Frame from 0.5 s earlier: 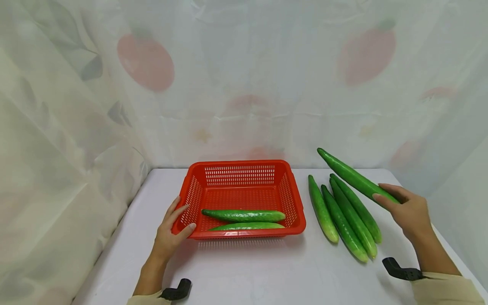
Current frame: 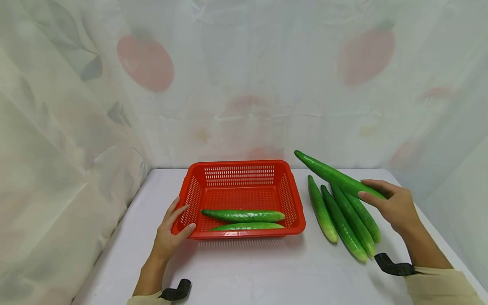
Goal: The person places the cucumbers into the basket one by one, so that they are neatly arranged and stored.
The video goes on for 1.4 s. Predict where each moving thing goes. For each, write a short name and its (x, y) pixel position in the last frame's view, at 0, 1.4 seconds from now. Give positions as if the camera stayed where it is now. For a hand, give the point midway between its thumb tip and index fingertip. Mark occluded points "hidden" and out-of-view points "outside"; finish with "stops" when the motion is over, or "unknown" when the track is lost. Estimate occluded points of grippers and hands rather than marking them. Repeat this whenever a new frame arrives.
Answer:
green cucumber: (339, 178) (276, 183)
right hand: (357, 189) (293, 185)

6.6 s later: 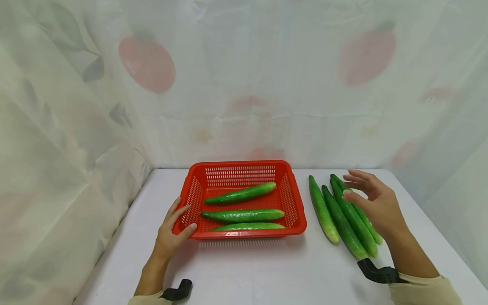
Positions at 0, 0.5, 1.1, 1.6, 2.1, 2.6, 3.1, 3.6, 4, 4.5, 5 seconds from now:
green cucumber: (361, 210) (361, 210) (361, 210) (361, 210) (361, 210) (361, 210) (359, 205) (361, 201) (364, 196) (358, 185) (337, 173)
right hand: (343, 184) (364, 189) (381, 199) (379, 204) (372, 209) (367, 212) (366, 213) (372, 213) (375, 209) (373, 197) (356, 184)

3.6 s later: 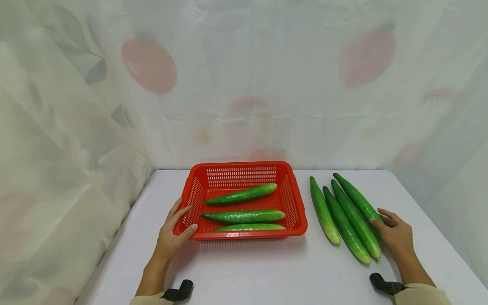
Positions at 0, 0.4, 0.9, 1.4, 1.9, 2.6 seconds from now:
green cucumber: (362, 202) (365, 197) (358, 186) (337, 174) (312, 173) (273, 177)
right hand: (373, 214) (376, 210) (374, 198) (357, 185) (332, 180) (291, 180)

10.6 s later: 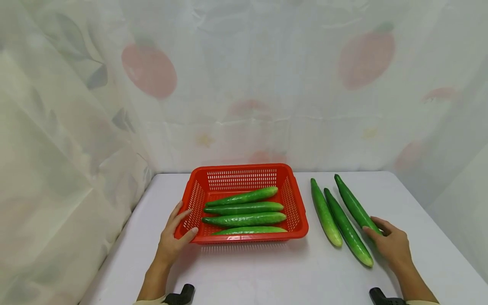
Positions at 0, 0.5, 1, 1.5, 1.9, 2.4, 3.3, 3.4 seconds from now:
green cucumber: (358, 213) (358, 207) (356, 198) (346, 187) (333, 177) (310, 167) (272, 161) (269, 161)
right hand: (365, 223) (367, 219) (366, 210) (357, 200) (346, 191) (325, 179) (286, 166) (283, 166)

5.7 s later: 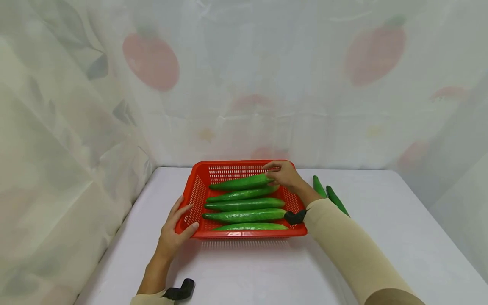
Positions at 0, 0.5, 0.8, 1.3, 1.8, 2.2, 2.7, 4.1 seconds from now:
right hand: (259, 171) (259, 171) (265, 164) (287, 155) (314, 161) (338, 172) (361, 190) (353, 224)

